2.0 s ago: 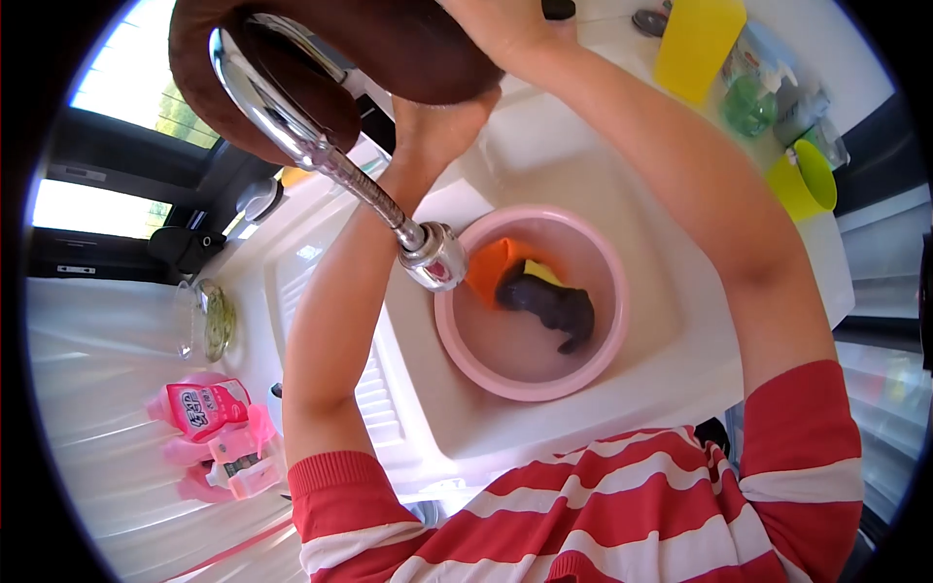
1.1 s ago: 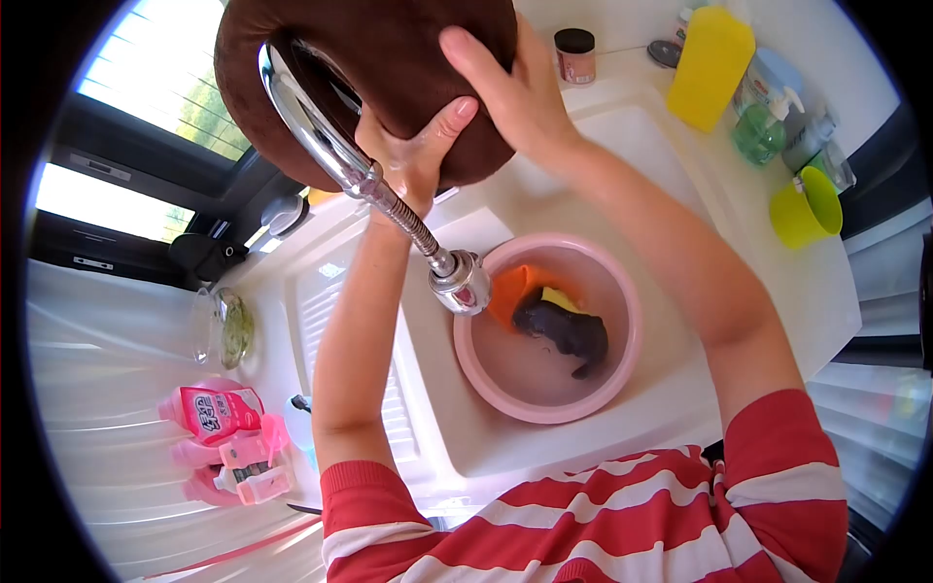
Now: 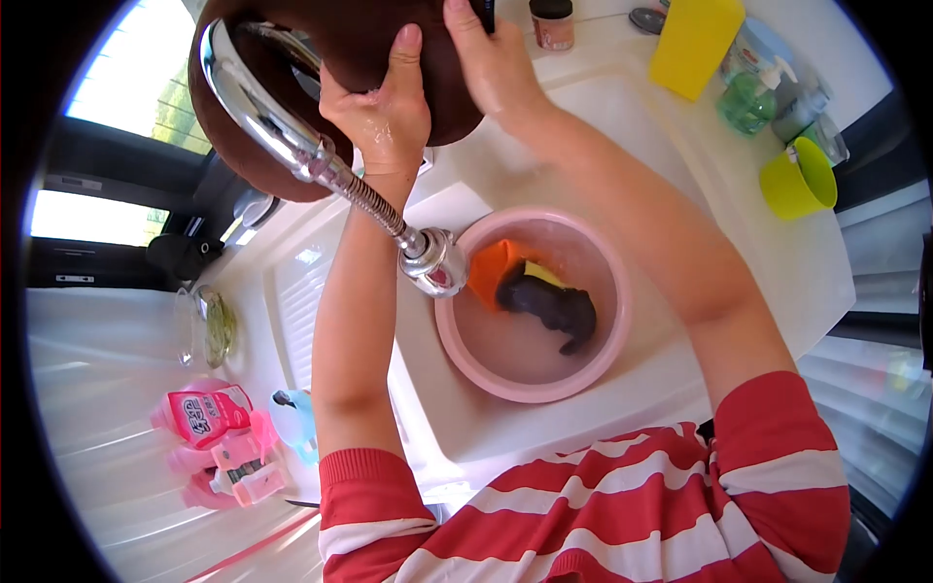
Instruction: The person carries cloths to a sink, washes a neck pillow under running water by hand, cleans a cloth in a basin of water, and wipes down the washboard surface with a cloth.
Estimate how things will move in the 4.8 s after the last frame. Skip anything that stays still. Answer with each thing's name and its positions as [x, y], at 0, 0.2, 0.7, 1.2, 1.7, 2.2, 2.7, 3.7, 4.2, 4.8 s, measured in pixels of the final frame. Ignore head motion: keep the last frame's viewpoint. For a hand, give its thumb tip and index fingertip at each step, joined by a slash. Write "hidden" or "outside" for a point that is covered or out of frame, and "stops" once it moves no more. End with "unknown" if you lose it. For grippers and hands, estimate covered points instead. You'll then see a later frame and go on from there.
brown U-shaped neck pillow: [338, 66] [346, 76] [370, 74] [369, 72] [287, 62] [268, 25] [287, 45] [302, 53] [306, 73] [314, 75]
left hand: [412, 22]/[376, 13] [415, 47]/[374, 36] [442, 80]/[391, 67] [265, 158]/[293, 142] [250, 193]/[212, 194] [252, 161]/[219, 172] [366, 190]/[372, 180] [353, 54]/[387, 29] [348, 60]/[377, 33] [358, 63]/[398, 50]
right hand: outside/[427, 1] [504, 126]/[503, 131] [351, 11]/outside outside unknown

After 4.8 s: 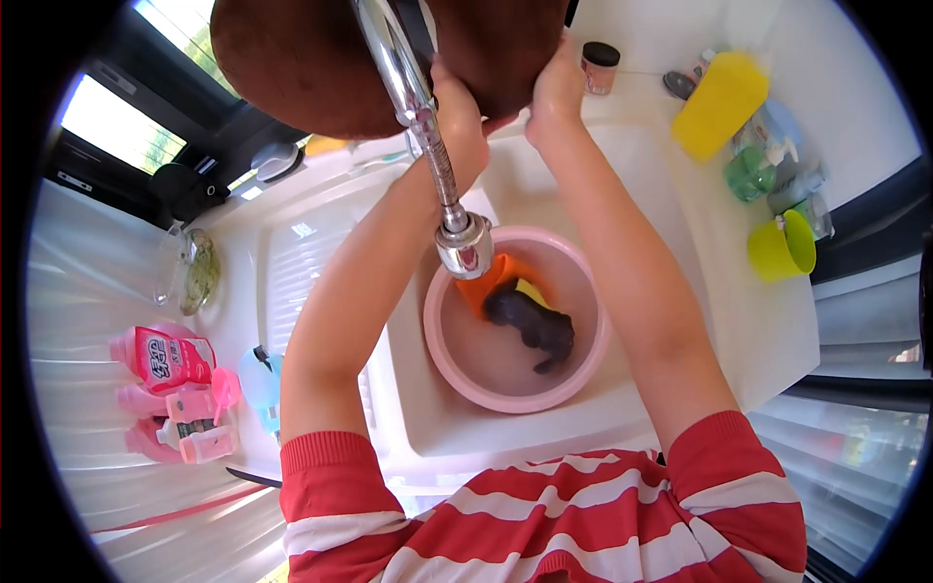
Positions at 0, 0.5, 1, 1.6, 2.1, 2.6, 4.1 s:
brown U-shaped neck pillow: [391, 51] [388, 24] [404, 31] [412, 34] [417, 73] [366, 1] [369, 11]
left hand: [443, 53]/[474, 55] [441, 25]/[471, 17] [446, 27]/[467, 14] [453, 84]/[475, 86] [301, 79]/[324, 93] [235, 87]/[207, 67] [295, 152]/[327, 112]
right hand: [568, 30]/[535, 32] outside outside outside [487, 18]/[504, 26] outside [336, 58]/[361, 72]

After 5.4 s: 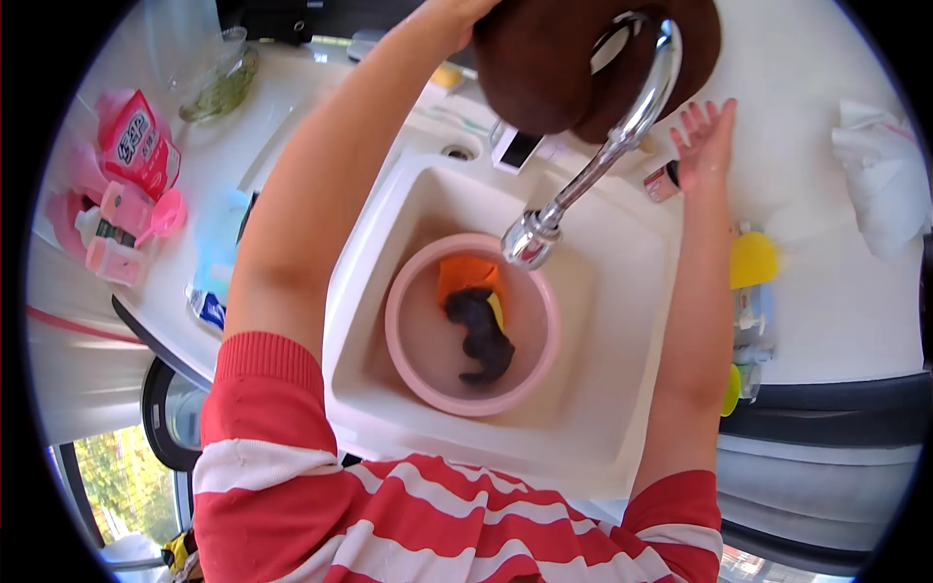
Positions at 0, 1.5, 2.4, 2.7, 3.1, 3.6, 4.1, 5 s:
brown U-shaped neck pillow: [595, 55] [612, 25] [653, 29] [647, 41] [575, 92] stops
left hand: outside outside outside outside outside [431, 274]/[437, 278] [618, 367]/[629, 360] [590, 328]/[592, 347]
right hand: [733, 100]/[709, 105] [743, 140]/[753, 131] outside outside [794, 171]/[775, 152] [610, 293]/[599, 296] [589, 282]/[582, 278] [559, 286]/[554, 289]

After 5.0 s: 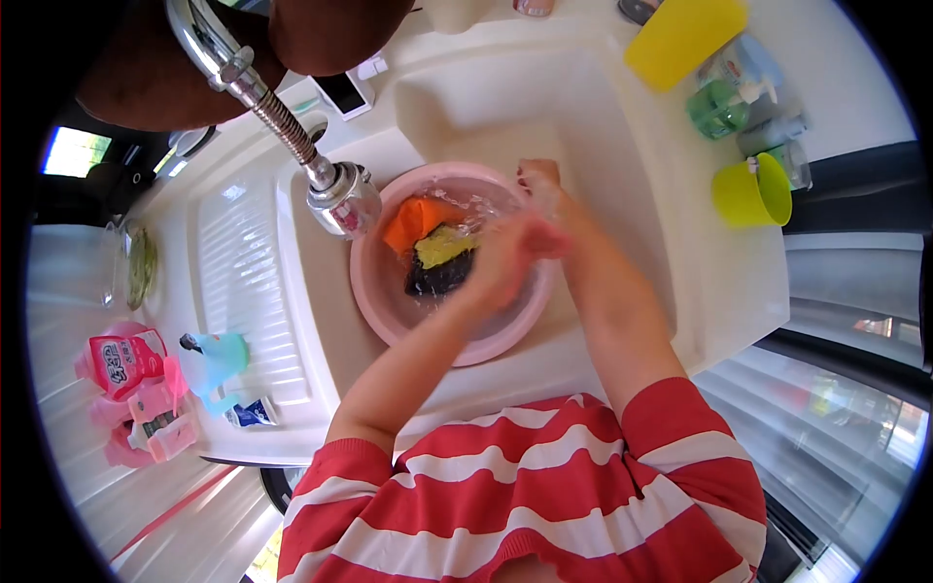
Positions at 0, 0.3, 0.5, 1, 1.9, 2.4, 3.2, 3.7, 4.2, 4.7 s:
dark grey and yellow cloth: [442, 261] [442, 261] [442, 261] [442, 261] [431, 261] [432, 243] [392, 266] [471, 238] [535, 249] [462, 257]
left hand: [534, 213]/[553, 232] [559, 213]/[562, 205] [480, 170]/[481, 174] [464, 234]/[453, 228] [450, 217]/[447, 220] [465, 225]/[458, 232] [407, 206]/[427, 192] [458, 213]/[465, 216] [532, 246]/[525, 225] [442, 264]/[437, 260]
right hand: [520, 164]/[517, 170] [488, 158]/[492, 153] [464, 199]/[458, 190] [402, 232]/[395, 249] [431, 251]/[426, 241] [436, 224]/[442, 219] [397, 297]/[412, 298] [470, 228]/[474, 235] [473, 224]/[476, 225] [466, 257]/[473, 233]

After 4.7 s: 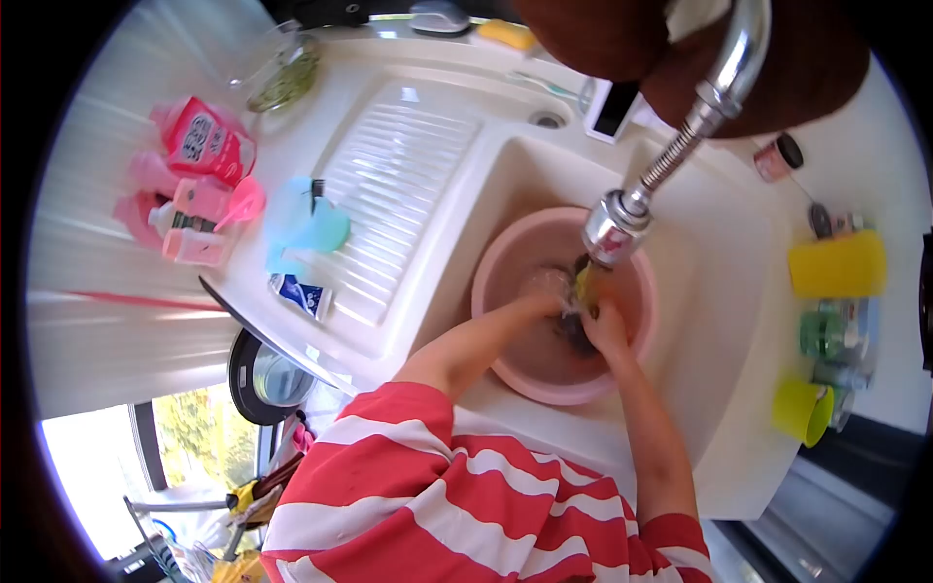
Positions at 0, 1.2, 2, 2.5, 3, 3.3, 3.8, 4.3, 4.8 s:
dark grey and yellow cloth: [582, 309] [589, 328] [575, 329] [526, 346] [343, 389] [270, 329] [245, 271] [361, 302] [354, 232]
blue and white toothpaste tube: [302, 294] [302, 294] [302, 294] [302, 294] [313, 276] [242, 285] [229, 328] [297, 295] [297, 298]
light blue cup with black toothbrush: [309, 223] [309, 223] [309, 223] [309, 223] [309, 223] [309, 223] [309, 223] [309, 223] [292, 203]
left hand: [563, 302]/[559, 295] [607, 322]/[614, 324] [574, 367]/[567, 350] [438, 343]/[425, 321] [286, 274]/[260, 260] [214, 283]/[204, 270] [200, 318]/[200, 298] [267, 285]/[257, 269] [273, 248]/[274, 243]
right hand: [581, 310]/[596, 295] [594, 295]/[598, 291] [567, 295]/[582, 300] [531, 292]/[547, 276] [356, 427]/[332, 410] [273, 353]/[257, 343] [245, 296]/[235, 279] [369, 328]/[366, 308] [357, 242]/[349, 224]

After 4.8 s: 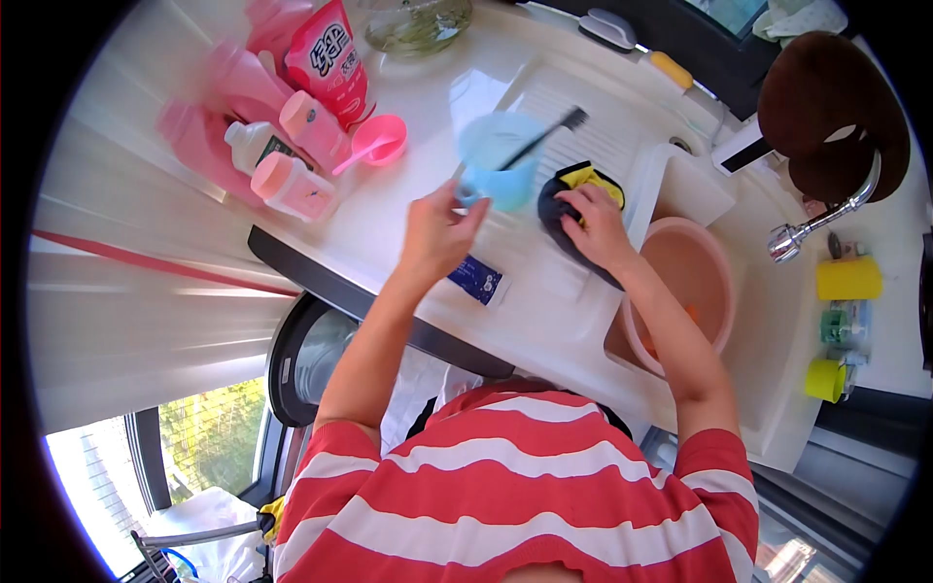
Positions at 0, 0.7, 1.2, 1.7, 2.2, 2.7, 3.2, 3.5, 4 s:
dark grey and yellow cloth: [583, 207] [454, 135] [420, 79] [533, 40] [535, 105] [662, 140] [660, 136] [699, 116] [700, 123]
light blue cup with black toothbrush: [500, 159] [367, 209] [373, 224] [367, 230] [366, 221] [363, 216] [363, 214] [359, 223] [360, 222]
left hand: [482, 203]/[474, 199] [348, 263]/[344, 247] [359, 259]/[351, 253] [361, 259]/[357, 250] [355, 253]/[355, 253] [357, 251]/[352, 246] stops
right hand: [568, 218]/[564, 198] [437, 160]/[428, 143] [400, 109]/[385, 91] [515, 58]/[520, 36] [525, 106]/[522, 97] [659, 130]/[683, 138] [677, 125]/[691, 132] [710, 103]/[723, 94] [709, 127]/[715, 109]

